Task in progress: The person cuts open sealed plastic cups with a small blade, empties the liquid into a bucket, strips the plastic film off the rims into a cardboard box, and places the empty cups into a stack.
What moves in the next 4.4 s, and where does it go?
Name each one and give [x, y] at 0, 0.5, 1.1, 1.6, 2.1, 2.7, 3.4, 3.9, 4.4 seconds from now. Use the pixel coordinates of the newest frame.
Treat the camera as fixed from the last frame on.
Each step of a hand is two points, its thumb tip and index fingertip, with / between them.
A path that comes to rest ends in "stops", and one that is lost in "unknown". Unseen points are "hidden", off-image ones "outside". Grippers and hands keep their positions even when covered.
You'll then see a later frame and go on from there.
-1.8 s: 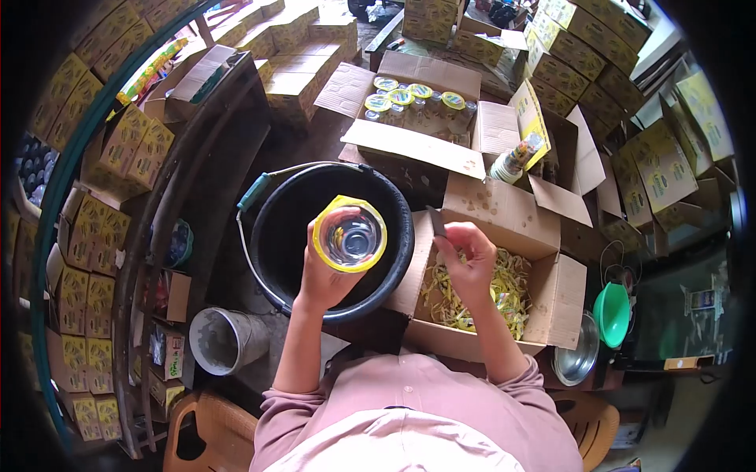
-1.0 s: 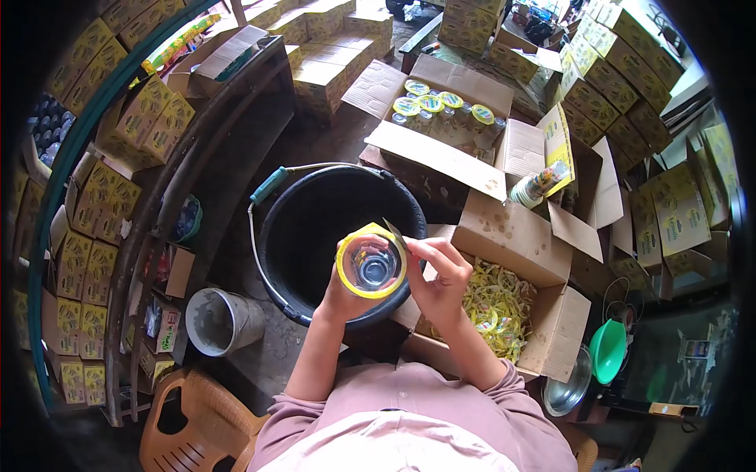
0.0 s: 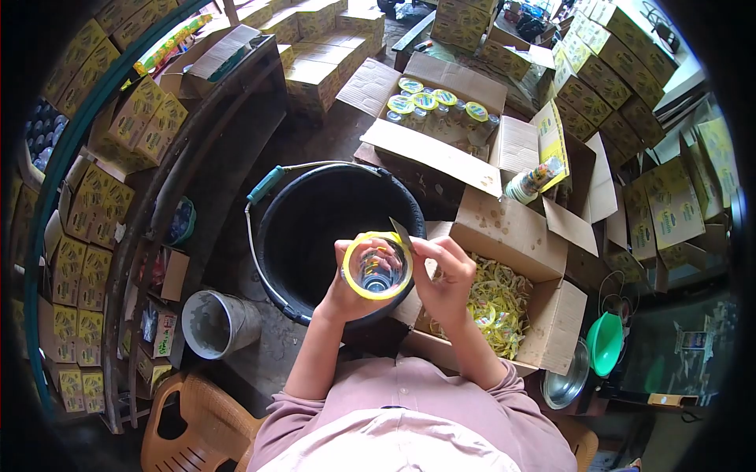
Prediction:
left hand: [404, 289]/[372, 247] [394, 286]/[380, 231] [399, 286]/[382, 242] [390, 283]/[366, 241] [394, 281]/[364, 237] [397, 278]/[362, 238] [395, 282]/[373, 238] [382, 281]/[366, 229] [394, 281]/[373, 237]

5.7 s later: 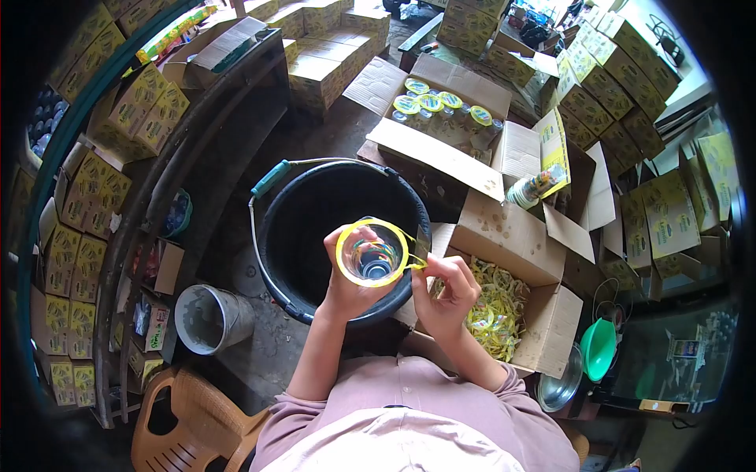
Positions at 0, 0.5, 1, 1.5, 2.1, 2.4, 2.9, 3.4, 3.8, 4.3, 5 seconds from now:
clear printed plastic cup with yellow rim: [372, 254] [371, 250] [376, 252] [376, 250] [380, 253] [379, 251] [384, 255] [384, 260] stops
small metal blade: [421, 245] [421, 250] [415, 240] [416, 241] [417, 227] [417, 237] stops
left hand: [400, 275]/[361, 232] [395, 272]/[350, 232] [401, 272]/[356, 233] [400, 271]/[356, 233] [404, 277]/[362, 234] [399, 275]/[364, 229] [395, 278]/[377, 228] [392, 289]/[385, 237] [407, 285]/[386, 238] [404, 293]/[385, 241] [389, 289]/[380, 236]
right hand: [417, 269]/[425, 258] [421, 273]/[428, 267] [411, 263]/[416, 256] [411, 262]/[420, 257] [414, 249]/[420, 239] [419, 256]/[422, 246] stops

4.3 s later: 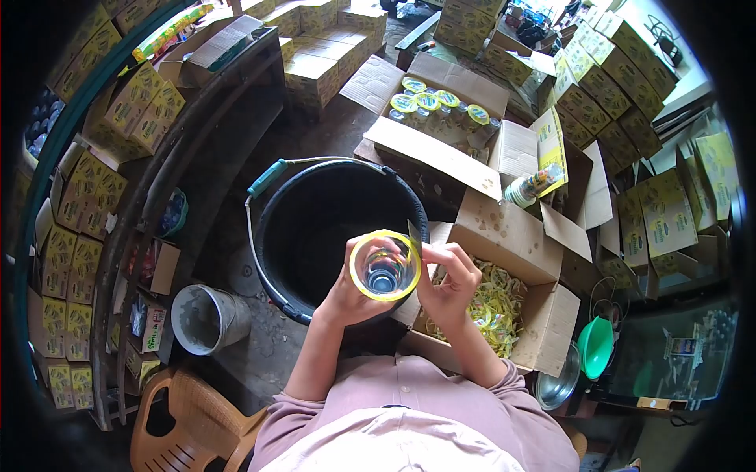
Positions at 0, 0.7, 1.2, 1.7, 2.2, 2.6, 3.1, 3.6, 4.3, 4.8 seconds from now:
clear printed plastic cup with yellow rim: [384, 267] [386, 263] [373, 250] [443, 284] [530, 331] [548, 342] [551, 336] [552, 337] [553, 330] [547, 330]
small metal blade: [415, 238] [417, 233] [411, 238] [488, 270] [569, 329] [580, 337] [582, 326] [584, 323] [582, 324] [575, 331]
left hand: [403, 293]/[384, 241] [388, 289]/[379, 235] [397, 274]/[370, 225] [449, 308]/[446, 255] [527, 356]/[541, 312] [542, 362]/[560, 323] [544, 357]/[565, 318] [547, 361]/[565, 319] [545, 353]/[565, 312] [544, 351]/[560, 314]
right hand: [419, 256]/[420, 247] [421, 253]/[423, 242] [416, 256]/[418, 251] [481, 289]/[492, 285] [558, 344]/[570, 342] [571, 348]/[584, 347] [573, 339]/[584, 336] stops

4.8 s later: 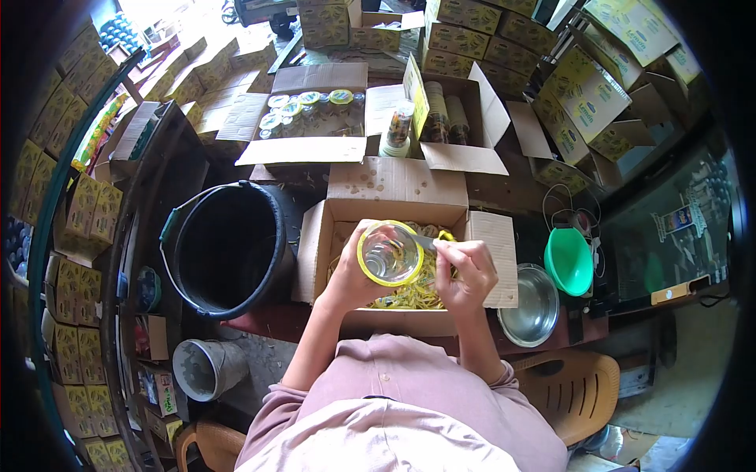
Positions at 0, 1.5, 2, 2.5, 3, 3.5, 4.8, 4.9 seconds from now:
clear printed plastic cup with yellow rim: [390, 254] [370, 246] [345, 237] [230, 235] [225, 226] [349, 94] [395, 124] [397, 118]
small metal blade: [424, 242] [422, 272] [433, 267] [431, 258] [452, 255] [464, 254] [459, 240] [457, 243]
yellow plastic film strip: [445, 237] [414, 277] hidden hidden hidden hidden hidden hidden
left hand: [406, 278]/[391, 231] [390, 269]/[369, 223] [318, 220]/[339, 197] [216, 243]/[221, 227] [215, 239]/[223, 221] [359, 94]/[345, 90] [394, 142]/[400, 135] [402, 135]/[406, 127]
right hand: [442, 252]/[440, 244] [435, 280]/[420, 263] [444, 279]/[445, 254] [441, 271]/[441, 247] [461, 269]/[465, 249] [470, 268]/[477, 249] [467, 252]/[471, 234] [463, 255]/[469, 237]

